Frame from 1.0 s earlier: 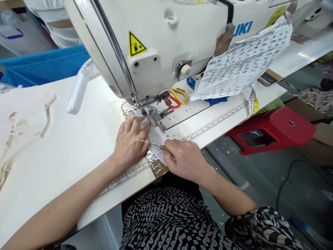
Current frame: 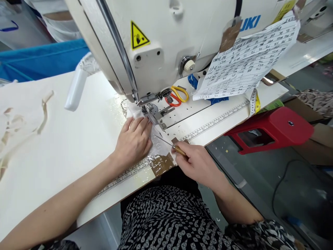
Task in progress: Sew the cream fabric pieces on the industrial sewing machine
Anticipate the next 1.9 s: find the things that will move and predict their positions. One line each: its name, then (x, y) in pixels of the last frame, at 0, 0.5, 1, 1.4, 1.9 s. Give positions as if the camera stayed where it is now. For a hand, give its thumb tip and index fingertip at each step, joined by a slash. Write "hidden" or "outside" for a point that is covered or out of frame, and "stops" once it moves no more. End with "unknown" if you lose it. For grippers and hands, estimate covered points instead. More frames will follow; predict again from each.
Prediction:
wooden-handled awl: (176, 148) (190, 143) (190, 143) (191, 143) (167, 149)
cream fabric piece: (154, 135) (141, 121) (135, 116) (132, 114) (128, 107)
right hand: (180, 153)/(180, 159) (190, 147)/(189, 152) (190, 147)/(189, 153) (189, 146)/(184, 141) (162, 148)/(154, 143)

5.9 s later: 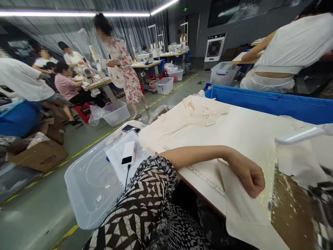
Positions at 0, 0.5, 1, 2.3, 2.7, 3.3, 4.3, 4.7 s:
cream fabric piece: (246, 212) outside outside outside outside outside outside (326, 246)
left hand: (246, 198)/(245, 194) (291, 186)/(300, 183) (304, 225)/(309, 204) (319, 217)/(321, 202) (322, 226)/(325, 214) (321, 226)/(324, 214) (311, 202)/(312, 200) (311, 211)/(318, 203)

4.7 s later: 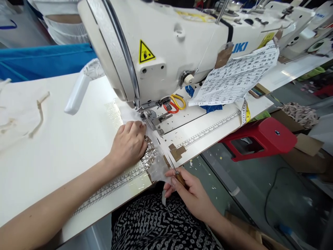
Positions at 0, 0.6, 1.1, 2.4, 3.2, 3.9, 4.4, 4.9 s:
wooden-handled awl: (177, 175) (181, 173) (168, 168) hidden hidden hidden (184, 178) (186, 183)
cream fabric piece: (155, 149) (154, 147) (143, 130) (155, 142) (152, 145) (152, 144) (166, 155) (166, 156)
left hand: (144, 137)/(145, 126) (144, 134)/(145, 123) (147, 139)/(150, 128) (143, 125)/(142, 125) (144, 124)/(142, 123) (142, 123)/(143, 123) (142, 132)/(148, 127) (144, 139)/(150, 127)
right hand: (170, 175)/(166, 177) (175, 172)/(168, 173) (163, 169)/(157, 170) (163, 142)/(157, 136) (158, 138)/(153, 135) (158, 137)/(154, 133) (189, 177)/(178, 177) (190, 183)/(179, 183)

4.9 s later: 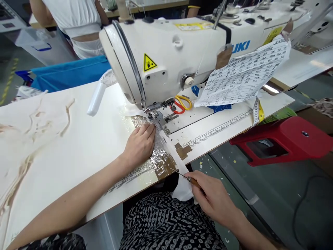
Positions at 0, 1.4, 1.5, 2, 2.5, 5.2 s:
wooden-handled awl: (191, 180) (182, 156) (181, 155) (174, 145) (168, 140) hidden
cream fabric piece: (172, 154) (168, 158) (168, 158) (162, 156) (160, 155) hidden
left hand: (152, 138)/(157, 127) (147, 131)/(157, 127) stops
right hand: (195, 181)/(184, 179) (177, 157)/(171, 157) (177, 156)/(171, 156) (171, 148)/(165, 147) (165, 142)/(160, 141) unknown

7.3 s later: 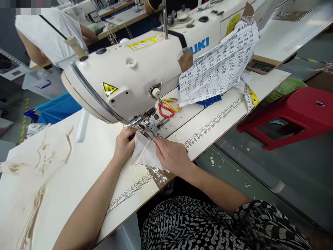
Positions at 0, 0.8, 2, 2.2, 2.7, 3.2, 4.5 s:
wooden-handled awl: hidden hidden hidden hidden (176, 170) (172, 164) (160, 152)
cream fabric piece: (145, 151) (145, 151) (146, 151) (147, 153) (162, 172) (162, 165) (156, 156)
left hand: (141, 132)/(141, 135) (142, 135)/(141, 135) (141, 133)/(141, 134) (141, 136)/(144, 136) (148, 145)/(151, 136) (147, 147)/(148, 135) (147, 148)/(147, 136)
right hand: (158, 146)/(154, 140) (157, 145)/(154, 140) (157, 144)/(153, 139) (161, 148)/(157, 139) (180, 173)/(172, 168) (180, 166)/(172, 164) (165, 156)/(160, 153)

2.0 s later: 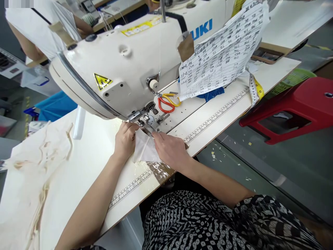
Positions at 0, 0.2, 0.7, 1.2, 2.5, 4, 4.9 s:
wooden-handled awl: hidden hidden (176, 166) (173, 160) (160, 148) (187, 156) (175, 155)
cream fabric piece: (146, 147) (147, 148) (163, 167) (162, 161) (156, 152) (136, 132) (129, 130)
left hand: (141, 129)/(141, 130) (141, 132)/(144, 132) (148, 141)/(151, 131) (147, 143)/(148, 130) (147, 144)/(147, 132) (150, 147)/(152, 135) (151, 147)/(150, 134)
right hand: (157, 140)/(153, 135) (161, 144)/(157, 135) (181, 169)/(172, 164) (181, 162)/(173, 159) (165, 152)/(161, 149) (188, 159)/(184, 158) (177, 158)/(170, 149)

